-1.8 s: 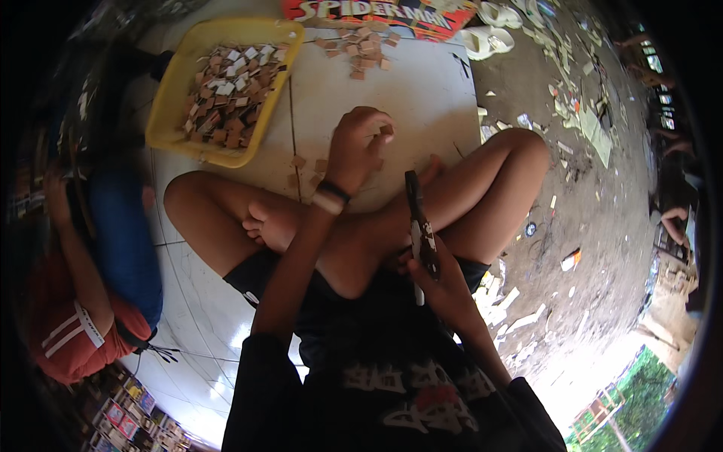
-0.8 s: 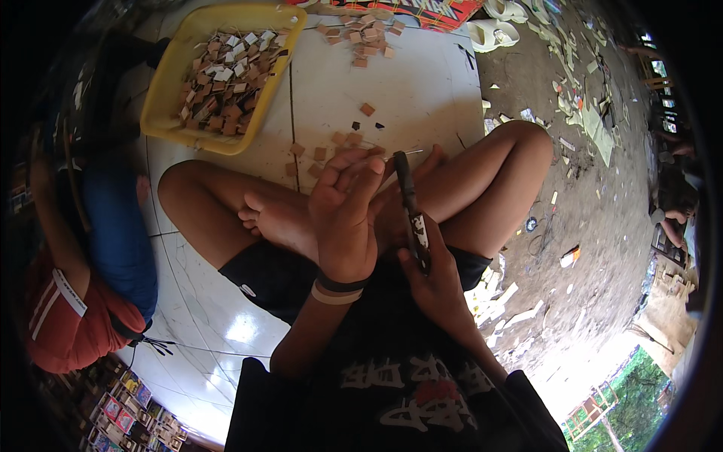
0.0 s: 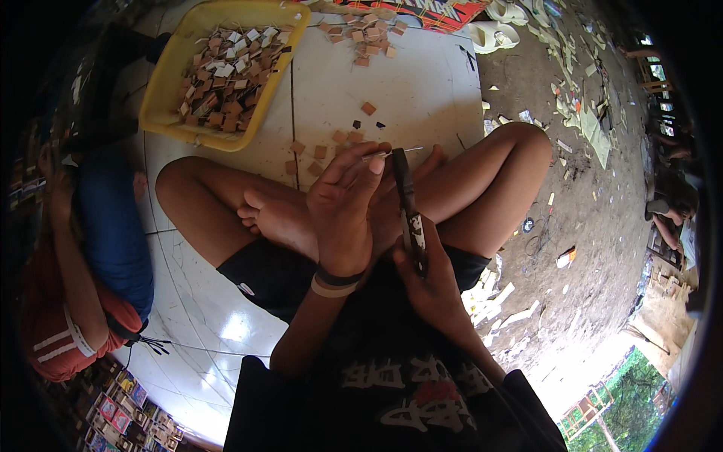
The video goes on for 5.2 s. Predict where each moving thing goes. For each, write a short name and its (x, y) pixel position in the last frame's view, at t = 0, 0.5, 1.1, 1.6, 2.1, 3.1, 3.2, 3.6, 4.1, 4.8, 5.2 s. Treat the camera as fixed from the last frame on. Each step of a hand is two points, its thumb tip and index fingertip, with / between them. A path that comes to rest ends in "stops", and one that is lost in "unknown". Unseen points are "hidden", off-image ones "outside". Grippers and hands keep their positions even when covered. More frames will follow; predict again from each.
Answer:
pliers with worn black-and-white handles: (410, 210) (407, 212) (403, 214) (396, 220) (386, 212) (406, 232) (409, 233) (409, 230) (406, 233) stops
small wooden square with wire: (374, 156) (371, 158) (372, 158) (363, 164) (340, 171) (343, 167) (348, 173) (345, 172) (343, 178) (344, 163) (369, 178)
left hand: (376, 162)/(375, 145) (369, 165)/(368, 143) (363, 165)/(362, 143) (362, 171)/(358, 146) (341, 177)/(332, 161) (344, 175)/(339, 158) (349, 178)/(342, 162) (348, 181)/(341, 166) (379, 186)/(377, 158) (346, 171)/(350, 155) (371, 186)/(365, 164)
right hand: (397, 253)/(407, 217) (395, 256)/(405, 217) (392, 258)/(403, 217) (385, 276)/(385, 232) (403, 250)/(403, 204) (405, 271)/(410, 221) (407, 272)/(413, 220) (407, 271)/(413, 217) (403, 275)/(405, 227) (403, 288)/(397, 252) (404, 292)/(394, 256)

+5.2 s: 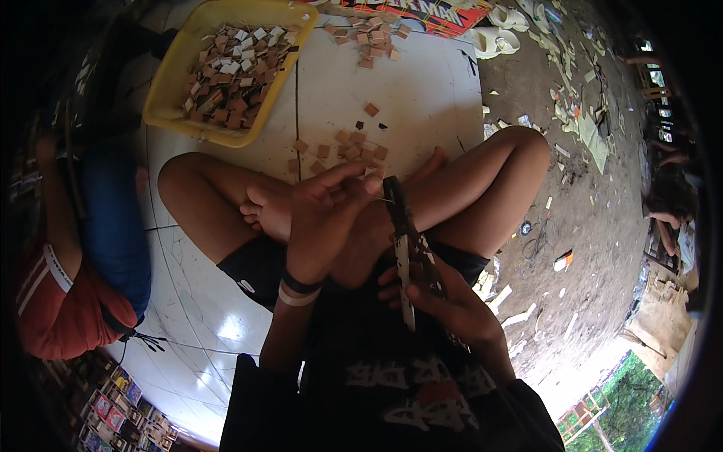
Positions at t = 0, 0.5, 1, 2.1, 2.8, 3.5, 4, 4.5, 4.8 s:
pliers with worn black-and-white handles: (407, 235) (407, 235) (407, 237) (429, 225) (415, 218) (412, 218) (402, 217) (424, 218) (416, 219)
left hand: (374, 184)/(368, 162) (379, 187)/(379, 165) (381, 193)/(386, 172) (344, 146)/(343, 137) (368, 172)/(376, 153) (368, 176)/(376, 155) (372, 167)/(373, 151) (354, 159)/(359, 166) (360, 161)/(364, 165)
right hand: (405, 289)/(395, 254) (406, 291)/(394, 247) (397, 295)/(387, 270) (417, 283)/(417, 244) (413, 280)/(425, 215) (410, 279)/(420, 217) (418, 268)/(419, 204) (425, 263)/(434, 206) (414, 271)/(424, 211)

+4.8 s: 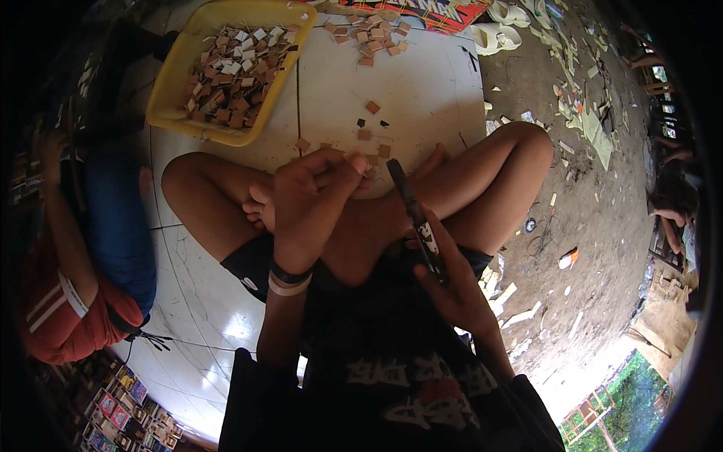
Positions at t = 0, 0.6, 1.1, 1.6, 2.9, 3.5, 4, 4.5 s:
pliers with worn black-and-white handles: (417, 216) (409, 220) (410, 226) (410, 226) (423, 222) (425, 224) (437, 217) (421, 214)
small wooden square with wire: (364, 165) (362, 160) (360, 160) (365, 146) (393, 170) (387, 104) (382, 69) (382, 69)
left hand: (359, 158)/(364, 163) (351, 157)/(361, 162) (388, 168)/(387, 146) (356, 151)/(366, 142) (387, 175)/(392, 162) (366, 193)/(361, 184) (359, 137)/(359, 126) (372, 166)/(382, 147)
right hand: (416, 268)/(426, 208) (406, 272)/(416, 213) (404, 291)/(408, 223) (412, 292)/(412, 228) (421, 291)/(427, 224) (414, 263)/(417, 249) (425, 257)/(423, 234) (415, 256)/(419, 225)

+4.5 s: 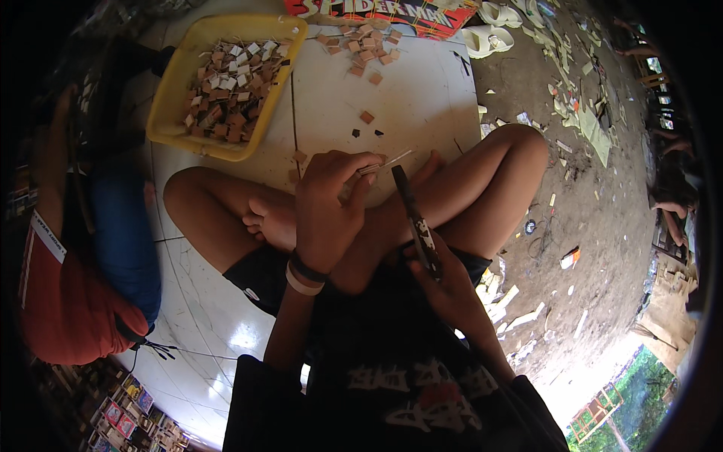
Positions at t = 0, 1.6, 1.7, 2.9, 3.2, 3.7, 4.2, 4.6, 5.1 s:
pliers with worn black-and-white handles: (417, 221) (401, 230) (402, 231) (430, 200) (424, 201) (416, 196) (397, 189) (400, 190) (413, 208)
small wooden square with wire: (371, 168) (383, 174) (378, 171) (241, 188) (245, 197) (207, 209) (209, 182) (209, 182) (282, 166)
left hand: (366, 176)/(374, 157) (380, 180)/(376, 165) (380, 179)/(376, 163) (215, 200)/(238, 181) (211, 218)/(235, 186) (189, 271)/(143, 260) (199, 281)/(152, 270) (222, 258)/(197, 232) (298, 150)/(293, 140)
right hand: (412, 263)/(415, 232) (401, 260)/(407, 219) (402, 258)/(408, 216) (413, 249)/(415, 210) (409, 248)/(411, 209) (404, 244)/(408, 208) (390, 237)/(396, 206) (392, 241)/(399, 225) (400, 255)/(403, 228)

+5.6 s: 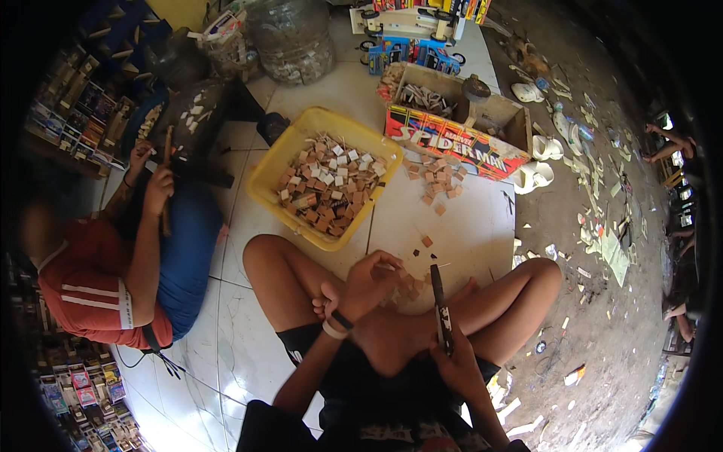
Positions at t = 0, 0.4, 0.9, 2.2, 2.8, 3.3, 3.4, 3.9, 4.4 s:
pliers with worn black-and-white handles: (442, 308) (429, 310) (436, 313) (452, 316) (481, 308) (452, 319) (446, 323) stops
small wooden square with wire: hidden hidden hidden hidden hidden (416, 264) (420, 269) (426, 280) (422, 279)
left hand: (397, 271)/(394, 265) (405, 276)/(405, 271) (356, 231)/(361, 231) (363, 241)/(361, 235) (403, 281)/(402, 271) (416, 270)/(413, 259) (421, 275)/(417, 263) (429, 286)/(423, 274) (424, 286)/(415, 274)
right hand: (431, 344)/(436, 329) (427, 344)/(431, 315) (430, 348)/(430, 328) (441, 344)/(440, 330) (464, 335)/(465, 319) (439, 358)/(449, 326) (435, 362)/(446, 328) (433, 361)/(443, 328) (426, 367)/(432, 334)

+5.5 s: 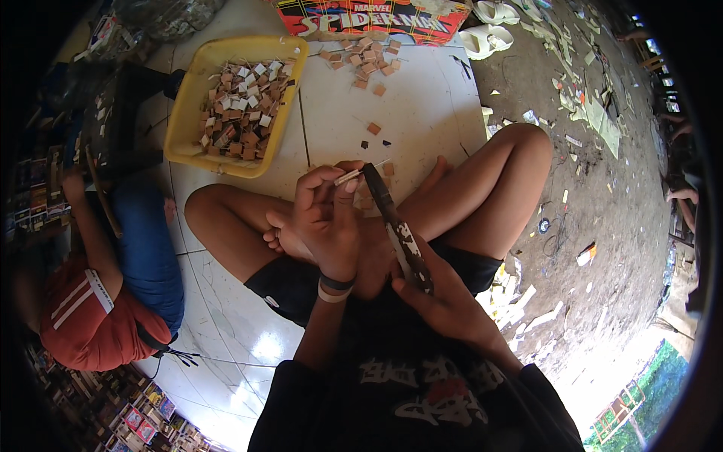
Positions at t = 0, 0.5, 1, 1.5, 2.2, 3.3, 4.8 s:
pliers with worn black-and-white handles: (396, 226) (395, 228) (416, 220) (404, 226) (405, 244) (409, 237) (447, 218)
small wooden square with wire: (348, 176) (352, 183) (327, 170) (335, 175) (353, 185) (372, 190) hidden
left hand: (351, 181)/(337, 172) (349, 186)/(342, 171) (331, 177)/(326, 160) (336, 180)/(333, 164) (367, 194)/(376, 173) (381, 205)/(379, 185) (369, 172)/(371, 161)
right hand: (394, 284)/(393, 235) (414, 273)/(411, 210) (424, 263)/(424, 206) (411, 274)/(409, 218) (419, 303)/(402, 291) (418, 298)/(398, 280) (435, 254)/(431, 233)

